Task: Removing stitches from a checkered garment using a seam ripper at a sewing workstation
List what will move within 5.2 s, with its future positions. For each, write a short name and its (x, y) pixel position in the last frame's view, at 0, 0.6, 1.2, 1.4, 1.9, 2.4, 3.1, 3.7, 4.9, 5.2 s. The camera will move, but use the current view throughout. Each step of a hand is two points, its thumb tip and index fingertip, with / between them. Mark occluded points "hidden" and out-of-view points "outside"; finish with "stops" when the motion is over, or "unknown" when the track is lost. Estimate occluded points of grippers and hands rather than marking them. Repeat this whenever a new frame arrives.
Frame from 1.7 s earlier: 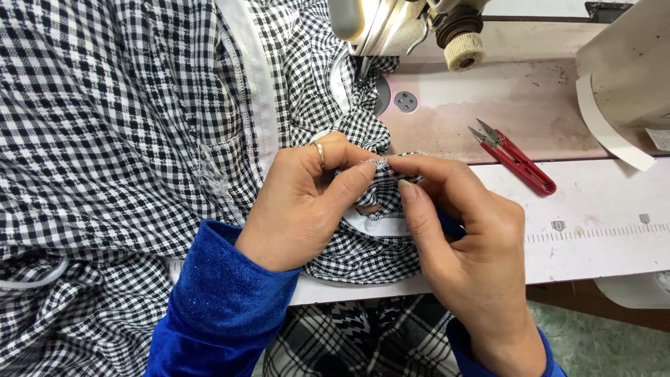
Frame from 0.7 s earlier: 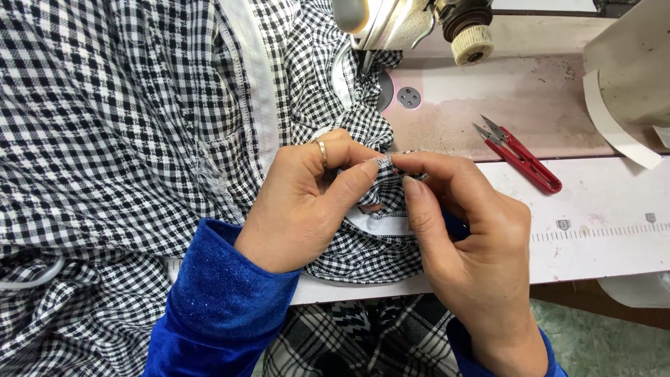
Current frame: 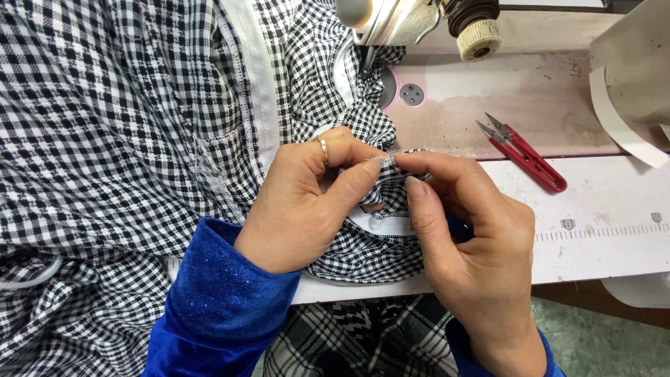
blue seam ripper: (454, 222) (446, 218) (440, 219) (441, 215) (446, 204) (450, 193) (429, 186) hidden (457, 229) (458, 231)
left hand: (378, 165)/(392, 170) (380, 163)/(385, 178) (380, 163)/(388, 182) (383, 165)/(392, 181) (387, 173)/(383, 181) (386, 174)/(386, 178) stops
right hand: (415, 186)/(403, 163) (406, 188)/(401, 163) (403, 181)/(400, 165) (416, 167)/(403, 162) (504, 136)/(483, 138) (415, 173)/(416, 166) (395, 169)/(406, 172) (457, 172)/(443, 159) (417, 192)/(406, 173) (415, 192)/(408, 173)

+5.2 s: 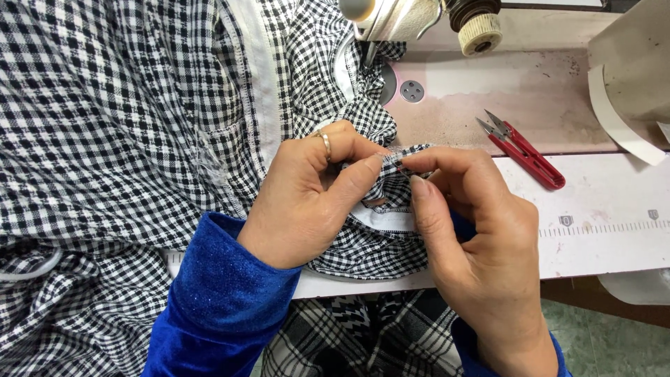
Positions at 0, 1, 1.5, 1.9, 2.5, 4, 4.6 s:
blue seam ripper: (460, 223) (446, 230) (453, 232) (451, 234) (452, 235) (446, 228) (439, 221)
right hand: (418, 185)/(410, 166) (414, 191)/(407, 168) (418, 192)/(408, 168) (413, 194)/(406, 166) (411, 194)/(407, 168) (408, 190)/(409, 171) (403, 175)/(401, 161)

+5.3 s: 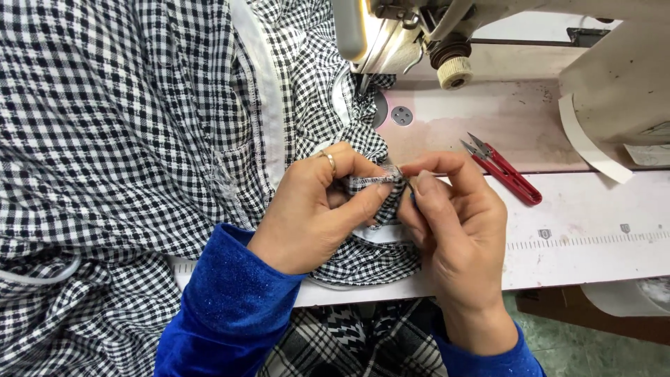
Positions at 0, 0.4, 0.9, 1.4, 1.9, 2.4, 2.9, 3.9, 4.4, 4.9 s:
blue seam ripper: (417, 203) (429, 200) (444, 196) (502, 152) (448, 172) (471, 176) (481, 172) (465, 188) (436, 180) (469, 206)
black-and-white checkered garment: (191, 154) (197, 158) (195, 152) (194, 148) (194, 148) (196, 149) (199, 150) (202, 150) stops
left hand: (388, 187)/(387, 188) (387, 193)/(378, 192) (366, 185)/(368, 174) (398, 187)/(396, 176) (391, 184)/(391, 176) (396, 181)/(392, 173) (395, 183)/(393, 174) (389, 175)/(385, 168) (379, 158)/(372, 176) (377, 161)/(369, 177)
right hand: (421, 177)/(408, 173) (441, 181)/(430, 149) (399, 184)/(393, 174) (455, 141)/(461, 149) (394, 169)/(402, 173) (408, 185)/(417, 137) (431, 162)/(444, 170) (413, 189)/(415, 138) (447, 177)/(409, 181) (419, 179)/(412, 186)

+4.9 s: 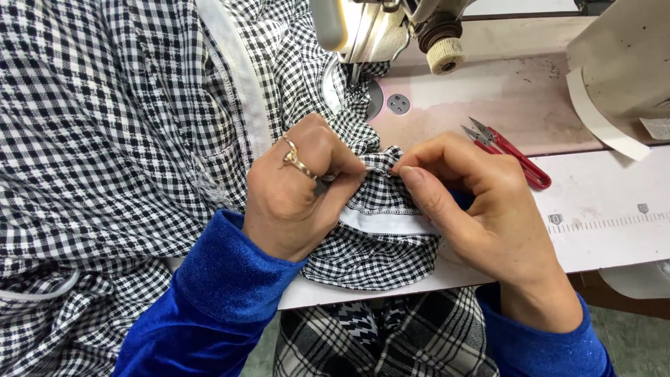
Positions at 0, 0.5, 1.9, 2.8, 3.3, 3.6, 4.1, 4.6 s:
blue seam ripper: (459, 197) (458, 192) (458, 184) (451, 182) stops

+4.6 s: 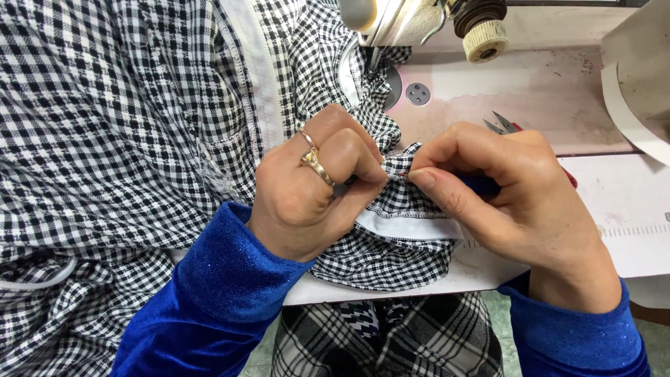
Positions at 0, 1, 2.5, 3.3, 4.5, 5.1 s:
blue seam ripper: (477, 184) (473, 253) (478, 267) (486, 272) (489, 274) (492, 274)
black-and-white checkered garment: (189, 148) (175, 193) (183, 199) stops
left hand: (388, 157)/(364, 179) (390, 214)/(389, 213) (404, 220)/(410, 227) (400, 208)/(396, 223) (406, 217)/(409, 224) (414, 226)/(412, 233)
right hand: (418, 175)/(419, 181) (428, 223)/(415, 197) (432, 228)/(425, 210) (437, 234)/(422, 207) (441, 233)/(425, 207) (445, 233)/(429, 211)

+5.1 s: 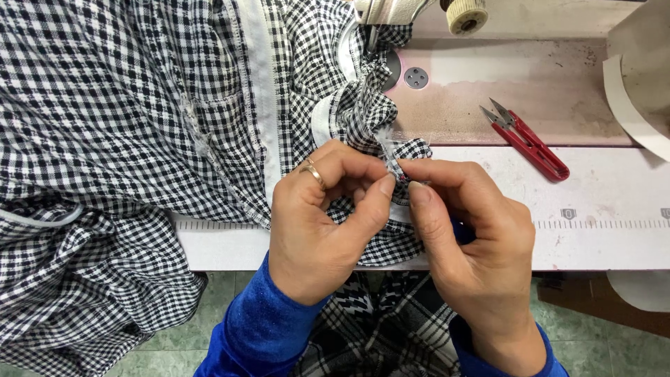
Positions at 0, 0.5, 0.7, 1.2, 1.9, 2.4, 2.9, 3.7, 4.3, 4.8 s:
blue seam ripper: (461, 229) (459, 226) (456, 226) (461, 230) (467, 233) (436, 185) (409, 145) (481, 154) (458, 135) (503, 139)
black-and-white checkered garment: (181, 137) (183, 139) (183, 140) (183, 138) (185, 140) (184, 131) (183, 131) (172, 90) (187, 81) (192, 83)
left hand: (389, 180)/(387, 186) (396, 188)/(395, 198) (393, 183)/(386, 181) (381, 170)/(382, 178) (395, 172)/(392, 179) (411, 177)/(408, 175) (390, 187)/(413, 160) (392, 147)/(378, 142) (394, 127)/(395, 125) (391, 123)/(391, 122)
right hand: (420, 190)/(407, 170) (417, 190)/(413, 178) (416, 193)/(409, 179) (420, 195)/(411, 175) (428, 189)/(422, 151) (438, 176)/(421, 174) (417, 150)/(415, 182) (434, 144)/(443, 155) (410, 120)/(413, 115) (469, 125)/(480, 79)

